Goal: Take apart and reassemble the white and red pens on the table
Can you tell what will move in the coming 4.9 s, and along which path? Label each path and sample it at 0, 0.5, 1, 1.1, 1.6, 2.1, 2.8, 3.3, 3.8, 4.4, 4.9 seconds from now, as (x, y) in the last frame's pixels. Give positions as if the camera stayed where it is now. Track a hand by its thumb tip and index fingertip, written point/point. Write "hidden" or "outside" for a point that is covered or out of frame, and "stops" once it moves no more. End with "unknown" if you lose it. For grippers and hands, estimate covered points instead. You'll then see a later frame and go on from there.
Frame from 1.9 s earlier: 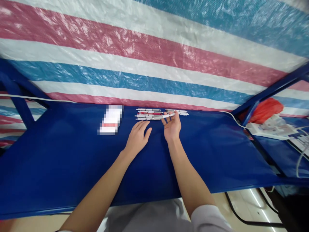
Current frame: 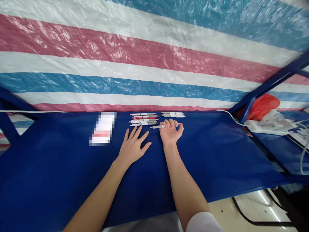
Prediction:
white pen with grey grip: (163, 126) (163, 126) (163, 127) (163, 127) (163, 128) (159, 128) (155, 132) (171, 120) (173, 117) (175, 118) (175, 118)
left hand: (150, 143)/(149, 132) (150, 143)/(149, 132) (150, 143)/(149, 132) (150, 142)/(148, 131) (152, 133)/(153, 126) (150, 133)/(150, 131) (152, 135)/(153, 131) (152, 136)/(152, 130) (152, 136)/(152, 130) (150, 137)/(150, 131) (141, 141)/(142, 133)
right hand: (181, 123)/(177, 127) (180, 123)/(176, 127) (180, 123)/(176, 128) (183, 122)/(176, 128) (184, 122)/(174, 131) (169, 124)/(166, 120) (161, 134)/(156, 132) (170, 121)/(166, 120) (173, 118)/(169, 118) (164, 126)/(161, 124) (148, 141)/(145, 136)

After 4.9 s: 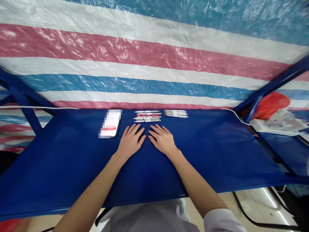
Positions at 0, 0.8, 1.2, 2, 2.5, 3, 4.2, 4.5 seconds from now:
white pen barrel: (142, 121) (149, 122) (150, 124) (151, 125) (152, 127) (150, 127) stops
white pen with grey grip: (147, 118) (147, 118) (147, 118) (144, 124) stops
left hand: (144, 136)/(145, 129) (146, 123)/(150, 122) (146, 127)/(149, 125) (152, 127)/(152, 124) (151, 129)/(153, 131) (153, 129)/(153, 127) (151, 128)/(152, 126) (150, 127)/(152, 124)
right hand: (150, 136)/(147, 132) (153, 133)/(150, 130) (155, 130)/(153, 125) (158, 115)/(159, 116) (156, 117)/(156, 116) (158, 118)/(158, 114) (157, 119)/(158, 117) (155, 119)/(156, 117)

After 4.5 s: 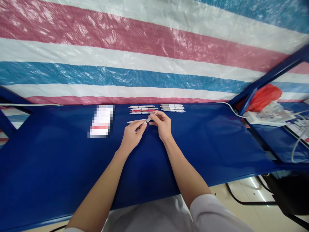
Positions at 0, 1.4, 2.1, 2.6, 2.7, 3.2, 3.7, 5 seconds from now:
white pen barrel: (144, 124) (143, 123) (139, 127) (136, 124) (136, 123) (135, 123) (133, 123) (142, 125)
grey pen grip section: (150, 119) (150, 116) (158, 107) (156, 116) hidden hidden hidden hidden
thin dark pen refill: hidden hidden (148, 119) (145, 118) (144, 118) (143, 116) (141, 117) (149, 122)
left hand: (146, 124)/(148, 121) (145, 124)/(147, 120) (143, 126)/(147, 126) (140, 125)/(143, 121) (139, 124)/(142, 121) (138, 123)/(140, 119) (136, 123)/(140, 119) (145, 126)/(146, 123)
right hand: (151, 115)/(153, 113) (153, 114)/(153, 108) (161, 104)/(163, 100) (155, 119)/(153, 115) (155, 122)/(151, 119) (151, 123)/(146, 123) (149, 119)/(144, 119) (149, 119)/(149, 119)

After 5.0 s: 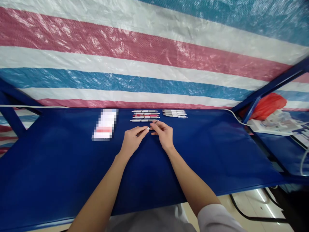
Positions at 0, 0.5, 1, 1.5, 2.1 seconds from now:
grey pen grip section: hidden (154, 133) (154, 140) (154, 153) (154, 153)
thin dark pen refill: (152, 127) (159, 121) (156, 133) (157, 126) (158, 125)
left hand: (148, 131)/(149, 128) (147, 131)/(149, 128) (143, 128)/(141, 125) (142, 126)/(139, 123) (143, 126)/(139, 123)
right hand: (152, 124)/(152, 124) (163, 119)/(161, 117) (160, 125)/(157, 122) (165, 119)/(163, 116) (167, 117)/(164, 115)

